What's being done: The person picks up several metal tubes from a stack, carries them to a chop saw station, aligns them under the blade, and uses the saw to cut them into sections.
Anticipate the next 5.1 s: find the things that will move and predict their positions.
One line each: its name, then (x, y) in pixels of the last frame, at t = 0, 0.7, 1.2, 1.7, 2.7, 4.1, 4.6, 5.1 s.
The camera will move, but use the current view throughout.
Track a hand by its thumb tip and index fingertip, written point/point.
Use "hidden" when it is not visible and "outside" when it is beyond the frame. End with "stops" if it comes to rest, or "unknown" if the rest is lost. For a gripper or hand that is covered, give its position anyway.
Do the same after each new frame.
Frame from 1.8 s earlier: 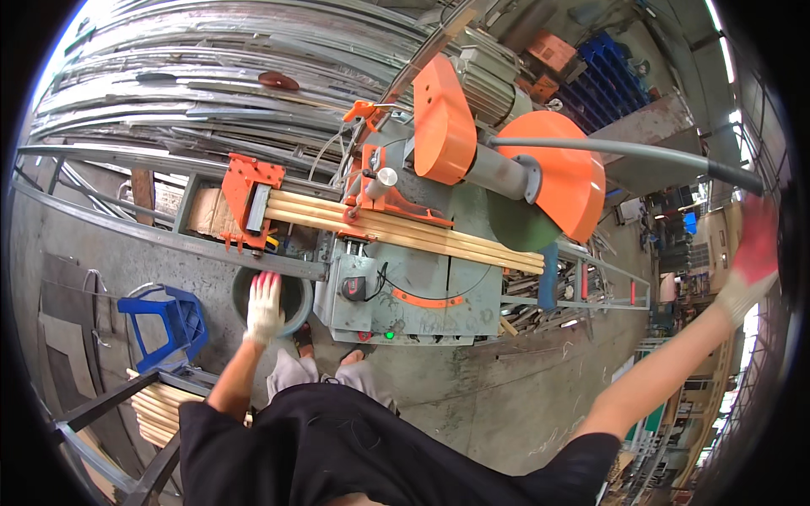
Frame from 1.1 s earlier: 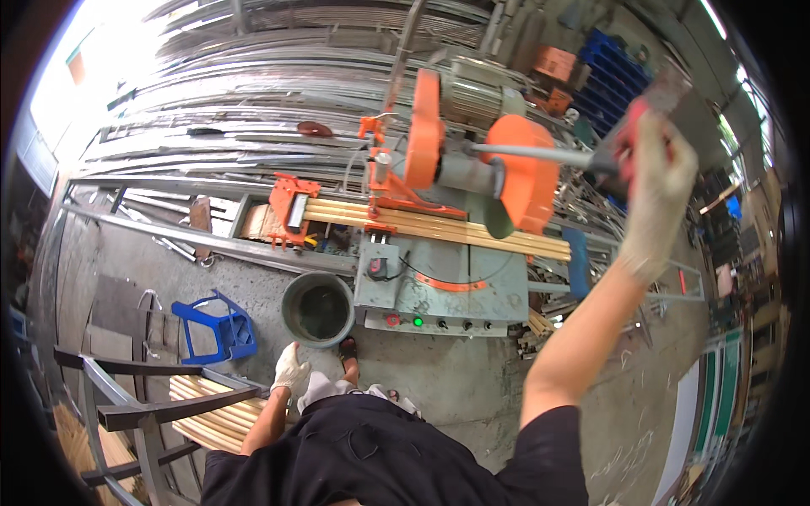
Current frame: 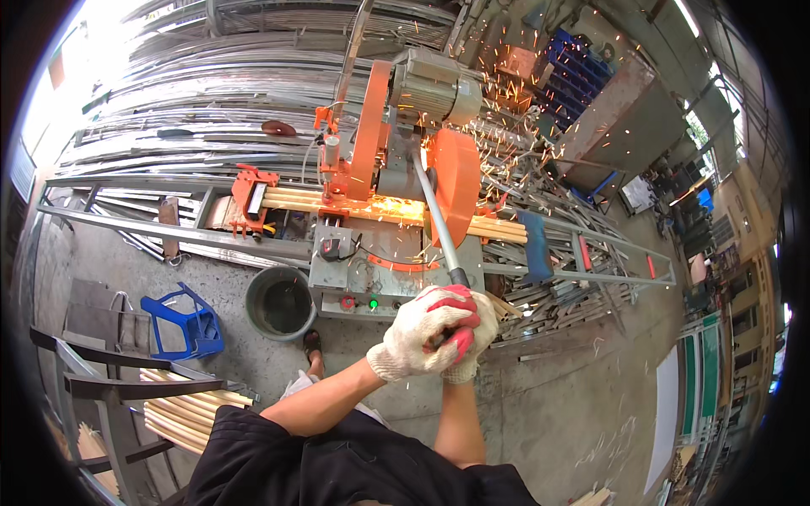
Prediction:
orange chop saw head with lever handle: (418, 175) (418, 177) (419, 178) (415, 163) (430, 109) (425, 126) stops
bundle of short wood-coloured tube offcuts: (489, 228) (489, 228) (489, 228) (489, 228) (489, 228) (514, 330) (499, 286) (499, 286)
left hand: (466, 337)/(473, 318) (451, 350)/(457, 335) (439, 359)/(445, 348) (379, 314)/(385, 288) (283, 322)/(282, 324) (405, 334)/(402, 335) (381, 343)/(378, 342) (346, 362)/(343, 363)
right hand: (435, 317)/(448, 309) (426, 328)/(437, 320) (418, 338)/(427, 331) (442, 329)/(446, 329) outside (524, 371)/(533, 370) (485, 304)/(489, 307) (440, 319)/(446, 319)

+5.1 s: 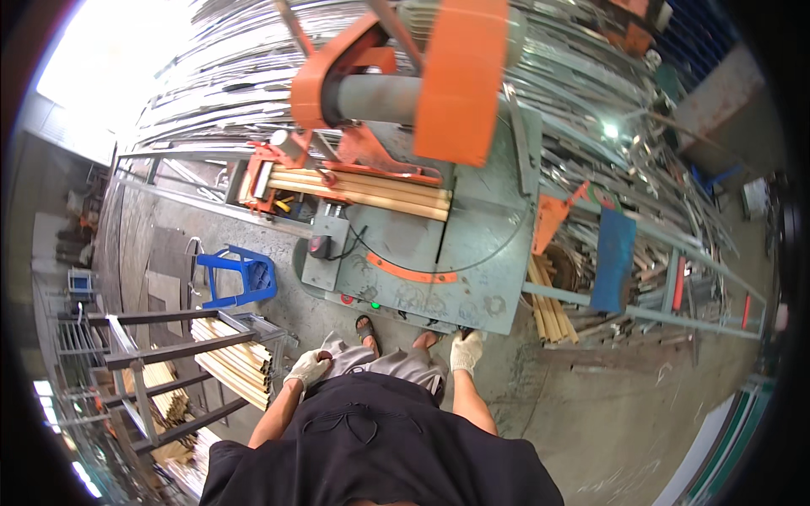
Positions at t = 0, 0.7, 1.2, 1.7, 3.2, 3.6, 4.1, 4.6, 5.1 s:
bundle of long wood-coloured metal tubes: (357, 190) (357, 190) (358, 190) (327, 202) (297, 334) (276, 431) (253, 369) (236, 356) (236, 356)
left hand: (328, 362)/(329, 360) (284, 198)/(287, 178) (302, 194)/(317, 170) (279, 210)/(284, 194) (300, 373)/(300, 373) (300, 466)/(298, 466) (256, 383)/(253, 389) (307, 453)/(311, 453) (353, 469)/(364, 465)
right hand: (459, 331)/(468, 331) (424, 330)/(435, 331) (414, 325)/(414, 333) (398, 354)/(402, 358) (412, 331)/(415, 330) (366, 333)/(371, 331) (313, 351)/(318, 342) (308, 341)/(313, 335) (268, 424)/(271, 418)

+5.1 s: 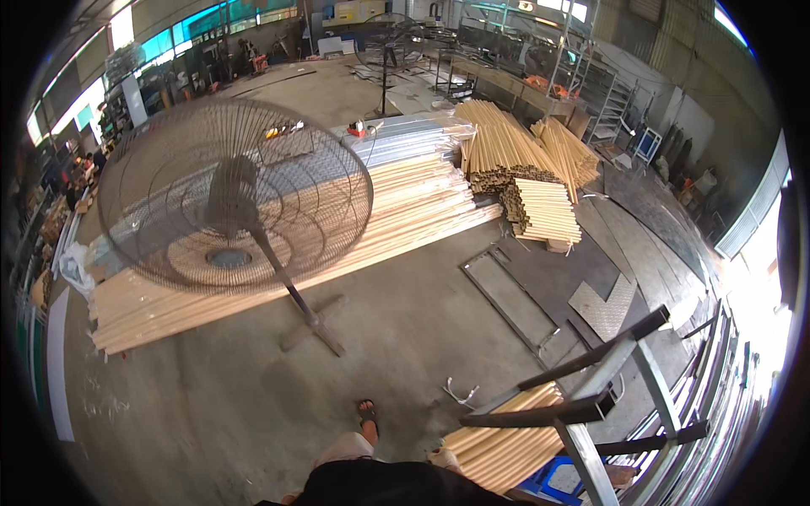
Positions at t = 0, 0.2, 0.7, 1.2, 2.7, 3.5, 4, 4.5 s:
black fan power cord with plug: hidden (357, 166) (357, 166) (357, 166) (351, 158) (313, 195) (372, 181) (365, 179)
left hand: (310, 491)/(306, 491) (299, 436)/(300, 438) (353, 334)/(353, 337) (398, 282)/(397, 287) (444, 169)/(446, 178) (434, 178)/(433, 185) (410, 184)/(403, 195) (386, 199)/(386, 207)
right hand: (426, 453)/(428, 455) (430, 397)/(436, 400) (480, 354)/(484, 359) (487, 244)/(490, 248) (365, 134)/(367, 134) (387, 166)/(389, 169) (366, 158)/(367, 162) (329, 91)/(327, 95)

